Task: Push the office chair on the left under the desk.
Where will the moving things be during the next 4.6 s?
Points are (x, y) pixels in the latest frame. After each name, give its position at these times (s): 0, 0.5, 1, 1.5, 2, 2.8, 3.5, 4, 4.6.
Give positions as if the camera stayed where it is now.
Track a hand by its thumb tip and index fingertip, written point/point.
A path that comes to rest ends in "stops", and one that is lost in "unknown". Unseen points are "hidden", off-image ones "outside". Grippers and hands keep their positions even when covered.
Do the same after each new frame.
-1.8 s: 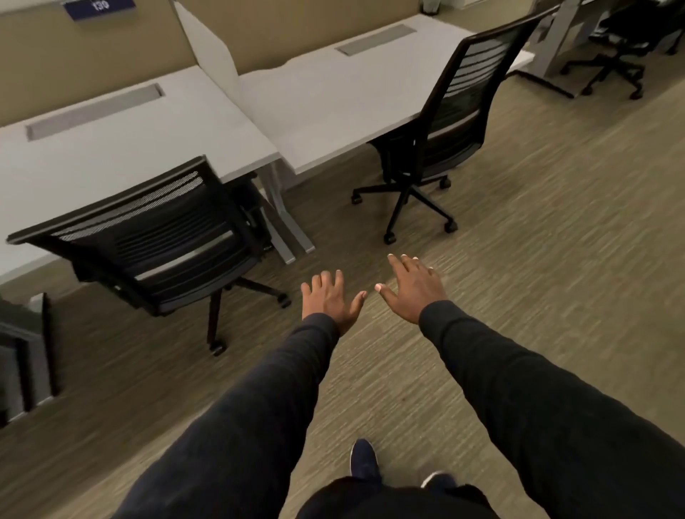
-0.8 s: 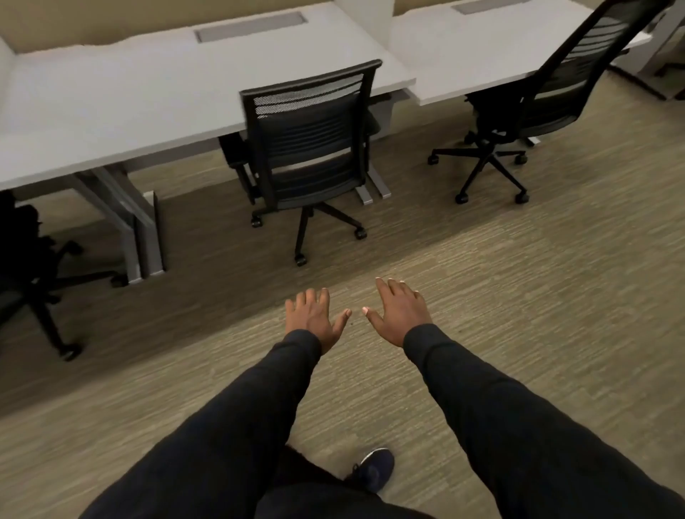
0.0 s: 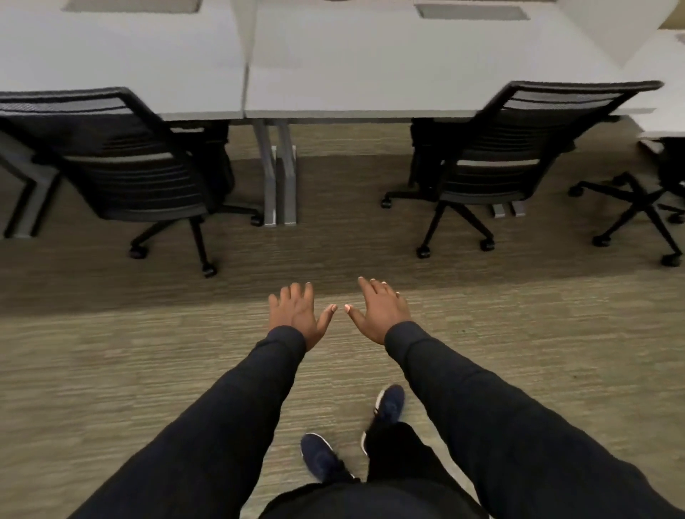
black mesh-back office chair: (144, 174) (144, 174) (144, 174) (144, 174) (165, 198) (145, 209) (107, 199) (104, 196) (139, 213)
left hand: (333, 304)/(307, 285) (232, 253)/(210, 242) (172, 166)/(155, 156) (69, 52)/(59, 52) (1, 94)/outside outside outside outside (40, 142)/(46, 107)
right hand: (346, 305)/(362, 276) (243, 251)/(259, 228) (190, 181)/(208, 164) (115, 68)/(148, 70) (88, 82)/(129, 96) (43, 98)/(87, 108) outside/(36, 97) outside/(20, 90) (43, 141)/(73, 120)

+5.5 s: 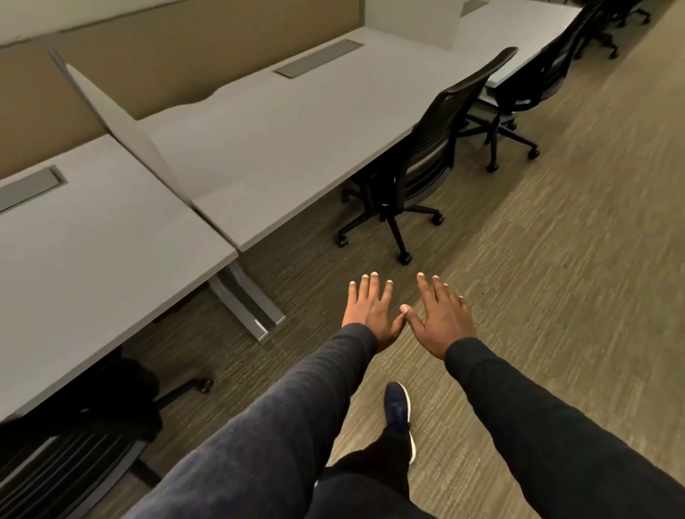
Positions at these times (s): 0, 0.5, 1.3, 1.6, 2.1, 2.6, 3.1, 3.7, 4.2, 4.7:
black mesh-back office chair: (423, 163) (423, 163) (423, 163) (423, 163) (420, 162) (424, 181) (424, 193) (397, 202) (389, 197) (380, 199)
left hand: (402, 310)/(386, 278) (455, 222)/(431, 204) (524, 127)/(496, 113) (496, 85)/(471, 64) (469, 94)/(456, 94) (490, 102)/(474, 102) (485, 120)/(467, 118) (454, 129)/(437, 127) (435, 127)/(420, 122) (417, 132)/(400, 127)
right hand: (405, 305)/(423, 273) (467, 213)/(476, 193) (536, 132)/(536, 111) (522, 94)/(521, 72) (503, 78)/(497, 57) (501, 90)/(486, 86) (500, 104)/(487, 99) (469, 115)/(453, 104) (469, 88)/(452, 88) (454, 95)/(438, 94)

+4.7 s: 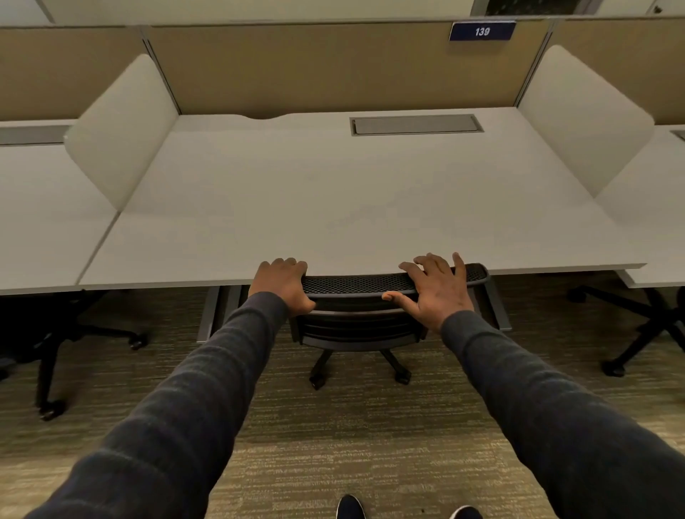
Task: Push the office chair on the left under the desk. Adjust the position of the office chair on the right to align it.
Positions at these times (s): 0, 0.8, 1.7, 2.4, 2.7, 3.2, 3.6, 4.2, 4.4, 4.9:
black mesh-back office chair: (359, 312) (523, 307) stops
black mesh-back office chair: (664, 314) (664, 314) (664, 314) (664, 314) (664, 314) (664, 314) outside outside outside outside
left hand: (313, 300)/(302, 279) (390, 331)/(366, 268) outside outside outside outside outside outside outside outside
right hand: (388, 291)/(404, 267) (422, 333)/(442, 287) outside outside outside outside outside outside outside outside

